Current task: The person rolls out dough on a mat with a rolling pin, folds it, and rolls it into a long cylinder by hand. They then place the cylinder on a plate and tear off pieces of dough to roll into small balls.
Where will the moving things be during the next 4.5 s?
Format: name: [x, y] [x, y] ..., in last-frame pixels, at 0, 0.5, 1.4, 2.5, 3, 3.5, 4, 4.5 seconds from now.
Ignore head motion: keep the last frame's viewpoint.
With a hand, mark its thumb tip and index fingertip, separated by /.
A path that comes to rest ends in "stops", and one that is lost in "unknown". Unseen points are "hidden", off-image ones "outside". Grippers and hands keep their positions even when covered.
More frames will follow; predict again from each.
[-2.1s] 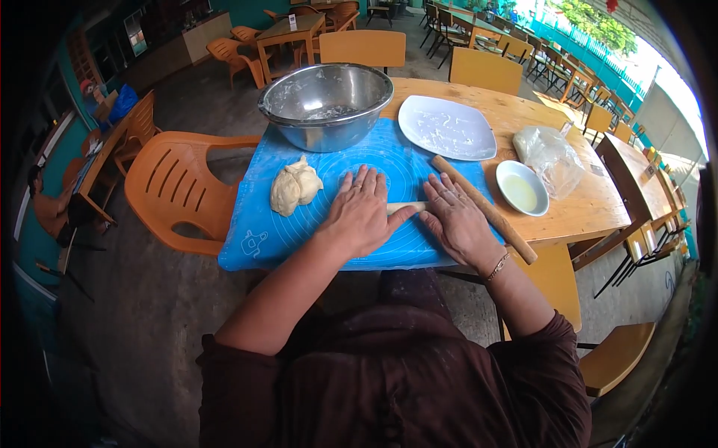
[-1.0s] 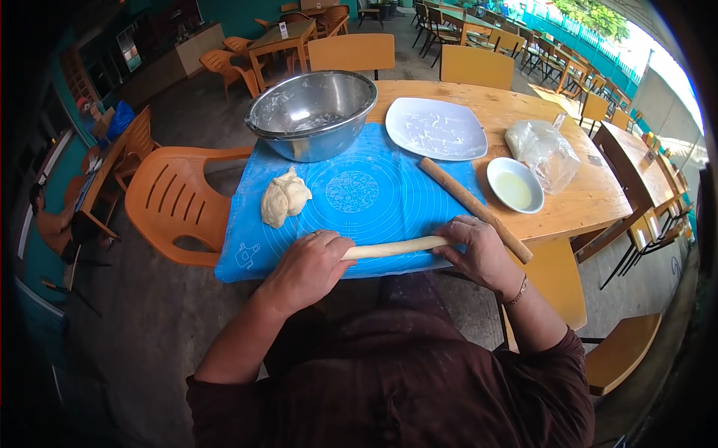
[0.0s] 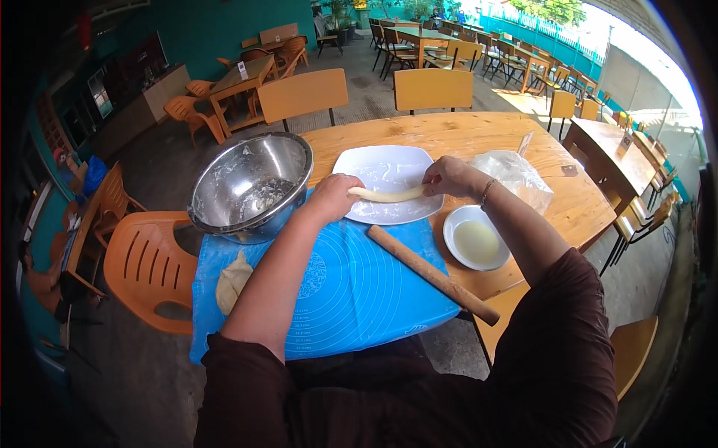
left hand: [357, 199]/[362, 190] [341, 202]/[350, 199] [358, 210]/[363, 202] [347, 204]/[350, 202] [336, 193]/[346, 190] [333, 204]/[343, 185] [220, 274]/[215, 252] [252, 297]/[218, 270]
right hand: [427, 192]/[426, 183] [405, 186]/[401, 182] [433, 192]/[424, 178] [418, 195]/[414, 191] [365, 204]/[362, 203] [379, 186]/[373, 176] [413, 276]/[400, 248] [318, 293]/[308, 266]

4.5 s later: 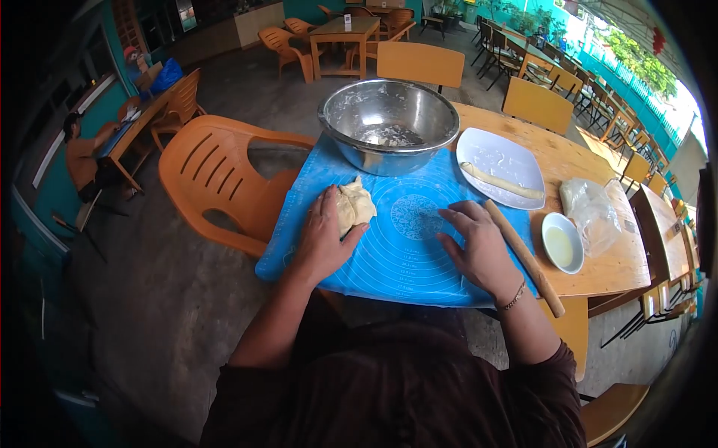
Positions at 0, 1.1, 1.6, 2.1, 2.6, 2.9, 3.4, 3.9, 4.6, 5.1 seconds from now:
small dough ball: hidden hidden hidden hidden [383, 198] [367, 205] [379, 202] [378, 219] [460, 219] [404, 191]
left hand: [363, 224]/[332, 186] [339, 200]/[347, 189] [335, 212]/[343, 193] [369, 220]/[357, 198] [356, 212]/[344, 204] [369, 213]/[363, 199] [364, 207]/[354, 187] [368, 213]/[358, 205] [352, 201]/[347, 194] [368, 142]/[419, 143]
right hand: [442, 239]/[443, 210] [368, 223]/[364, 197] [352, 237]/[349, 200] [355, 218]/[362, 206] [377, 216]/[390, 208] [346, 202]/[364, 192] [363, 210]/[377, 202] [362, 228]/[374, 214] [427, 190]/[439, 222] [406, 157]/[387, 156]

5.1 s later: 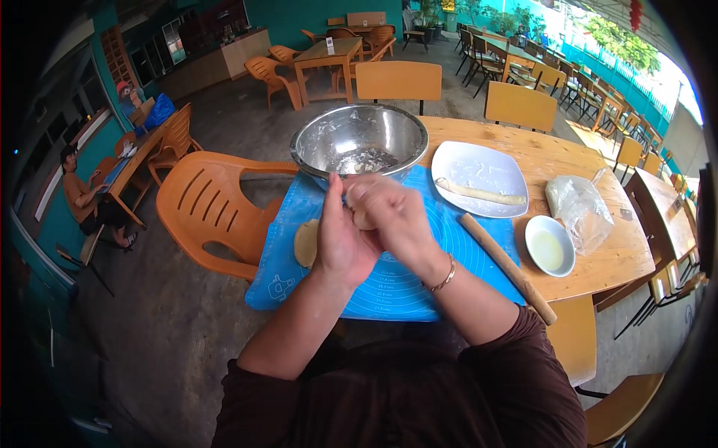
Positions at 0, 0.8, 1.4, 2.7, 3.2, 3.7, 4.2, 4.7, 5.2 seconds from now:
small dough ball: [363, 218] [374, 221] hidden [391, 281] [395, 289] [398, 291] [402, 293] [405, 294] [408, 292]
left hand: [325, 175]/[378, 169] [385, 196]/[400, 175] [318, 163]/[357, 142] [378, 238]/[418, 234] [379, 239]/[417, 229] [381, 247]/[424, 234] [378, 239]/[423, 233] [391, 240]/[432, 240] [405, 259]/[441, 250]
right hand: [358, 187]/[344, 186] [384, 224]/[361, 187] [330, 259]/[342, 175] [379, 297]/[370, 251] [388, 260]/[393, 203] [356, 309]/[362, 245] [374, 302]/[375, 249] [398, 271]/[400, 223] [387, 287]/[391, 231]

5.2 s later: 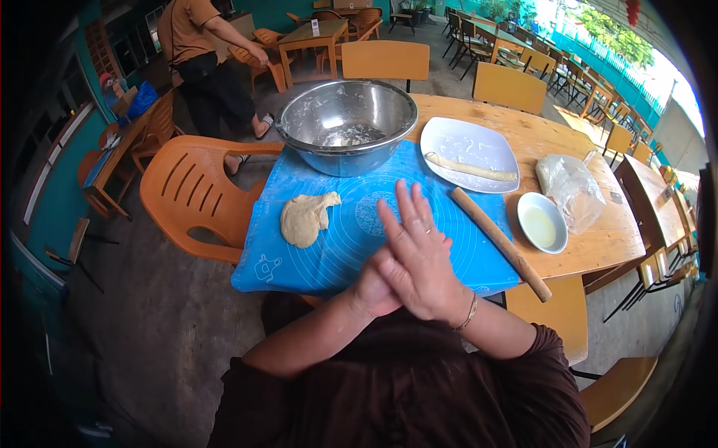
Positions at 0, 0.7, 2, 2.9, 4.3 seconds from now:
small dough ball: [401, 267] [405, 264] [381, 252] [370, 278] hidden
left hand: [396, 232]/[432, 224] [398, 223]/[429, 214] [352, 221]/[393, 230] [349, 216]/[397, 236] [364, 201]/[396, 183]
right hand: [379, 262]/[382, 202] [394, 233]/[402, 184] [390, 275]/[401, 220] [380, 289]/[367, 253] [384, 318]/[393, 232]

